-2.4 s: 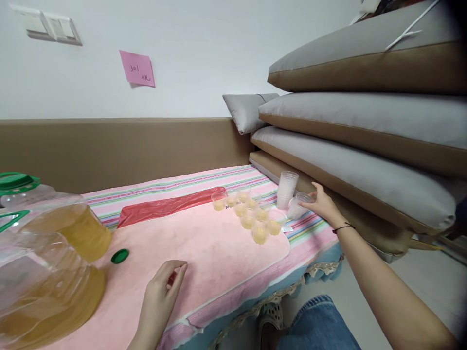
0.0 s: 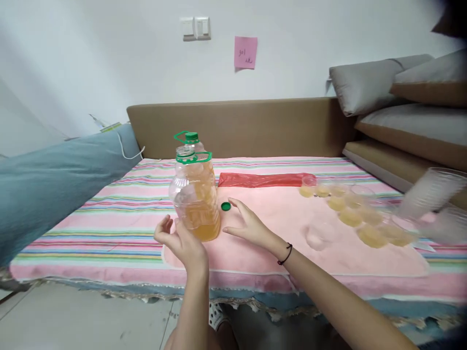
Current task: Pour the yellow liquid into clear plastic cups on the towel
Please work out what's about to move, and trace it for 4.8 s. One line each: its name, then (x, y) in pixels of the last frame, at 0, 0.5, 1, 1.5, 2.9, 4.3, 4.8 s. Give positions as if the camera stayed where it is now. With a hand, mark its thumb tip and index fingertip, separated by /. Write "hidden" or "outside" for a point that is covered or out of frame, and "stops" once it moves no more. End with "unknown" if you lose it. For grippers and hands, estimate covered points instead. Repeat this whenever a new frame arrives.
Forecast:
large uncapped plastic bottle of yellow liquid: (196, 199) (197, 202) (202, 202) (278, 216) outside outside outside
left hand: (178, 220)/(170, 218) (174, 222)/(173, 219) (172, 220)/(175, 213) (239, 229)/(245, 206) outside/(432, 266) (423, 322)/(426, 296) (422, 312)/(436, 296)
right hand: (223, 230)/(226, 199) (191, 220)/(216, 178) (195, 216)/(220, 177) (283, 245)/(297, 185) outside outside/(444, 254) outside/(430, 251)

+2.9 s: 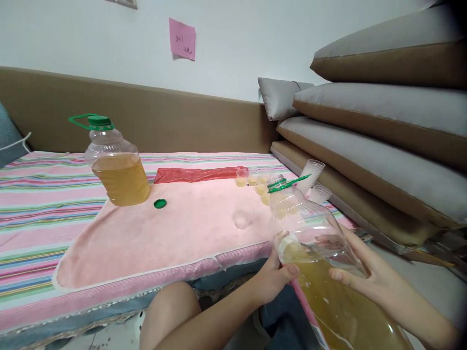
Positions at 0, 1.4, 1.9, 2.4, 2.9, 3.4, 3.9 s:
large uncapped plastic bottle of yellow liquid: (332, 277) (319, 269) (314, 263) (314, 263) (311, 261) stops
left hand: (298, 267)/(294, 228) (287, 268)/(296, 249) (285, 261)/(299, 248) unknown
right hand: (326, 264)/(324, 214) (309, 255)/(302, 219) (303, 249)/(297, 219) (302, 247)/(296, 217) (301, 246)/(294, 217) (299, 244)/(289, 218) (302, 246)/(293, 216)

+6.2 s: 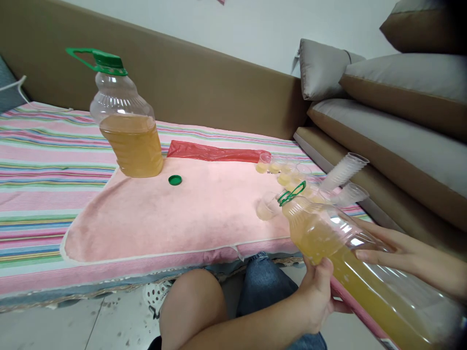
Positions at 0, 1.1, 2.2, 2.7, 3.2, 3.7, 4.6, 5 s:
large uncapped plastic bottle of yellow liquid: (365, 269) (365, 269) (366, 269) (365, 265) (357, 252) (223, 178) (114, 175) (115, 172)
left hand: (325, 257)/(339, 252) (322, 257)/(336, 250) (324, 258)/(336, 250) (327, 243)/(324, 238) (331, 263)/(308, 205) (118, 200)/(148, 185) (2, 222)/(23, 216) (70, 209)/(54, 198)

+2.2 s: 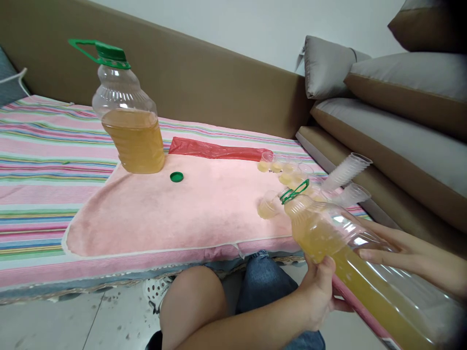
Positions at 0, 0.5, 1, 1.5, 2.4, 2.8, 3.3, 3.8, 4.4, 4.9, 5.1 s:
large uncapped plastic bottle of yellow liquid: (368, 268) (367, 265) (361, 252) (226, 175) (112, 168) (123, 165) stops
clear plastic cup: (269, 205) (269, 205) (269, 205) (269, 205) (269, 205) (269, 205) (269, 205) (270, 203) (275, 183) (271, 169) (271, 169)
left hand: (326, 257)/(337, 249) (329, 242)/(325, 237) (336, 261)/(311, 204) (120, 194)/(150, 181) (3, 214)/(24, 209) (72, 203)/(56, 191) (237, 201)/(240, 206) (272, 212)/(261, 196) (280, 189)/(272, 179) (276, 176)/(269, 169) (276, 175)/(269, 168)
right hand: (358, 254)/(335, 214) (357, 240)/(340, 205) (366, 261)/(376, 195) (224, 218)/(259, 145) (104, 192)/(146, 140) (164, 193)/(195, 134) (300, 188)/(294, 186) (288, 200)/(283, 202) (293, 195)/(287, 191) (287, 191)/(280, 188) (289, 189)/(280, 187)

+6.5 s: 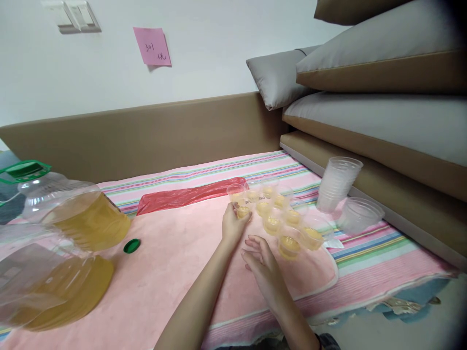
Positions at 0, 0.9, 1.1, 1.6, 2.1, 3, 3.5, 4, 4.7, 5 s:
clear plastic cup: hidden hidden hidden (365, 218) (365, 218) (360, 212) (361, 210) (384, 189) (198, 278) (202, 277)
left hand: (250, 213)/(241, 207) (243, 220)/(232, 205) (229, 231)/(225, 222) (214, 268)/(213, 290) (206, 267)/(212, 252) (211, 266)/(213, 249) (209, 267)/(211, 250) (202, 267)/(204, 250) (152, 281)/(161, 265) (131, 292)/(140, 276)
right hand: (244, 249)/(246, 239) (244, 248)/(247, 238) (245, 246)/(248, 237) (246, 250)/(249, 245) (364, 208)/(386, 188) (356, 214)/(359, 175) (360, 215)/(360, 172) (381, 198)/(378, 140) (203, 292)/(183, 237) (205, 293)/(187, 240)

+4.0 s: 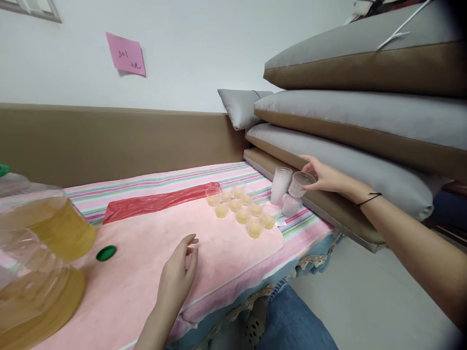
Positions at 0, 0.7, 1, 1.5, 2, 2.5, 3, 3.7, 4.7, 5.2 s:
large uncapped plastic bottle of yellow liquid: (33, 287) (33, 287) (33, 287) (33, 287) (45, 276) (54, 276) (159, 245) (282, 290) (297, 309) (299, 301)
clear plastic cup: (300, 184) (194, 258) (194, 259) stops
left hand: (196, 249)/(195, 238) (154, 267)/(158, 255) (134, 279)/(137, 267) outside outside outside outside/(41, 295) outside/(232, 275) (250, 341)/(265, 300) (251, 332)/(269, 294)
right hand: (300, 189)/(297, 158) (200, 266)/(180, 227) (199, 269)/(181, 231) (123, 283)/(116, 237) outside/(49, 247) outside/(33, 252) outside/(135, 215) (269, 324)/(265, 237) (263, 310)/(257, 250) (262, 304)/(254, 250)

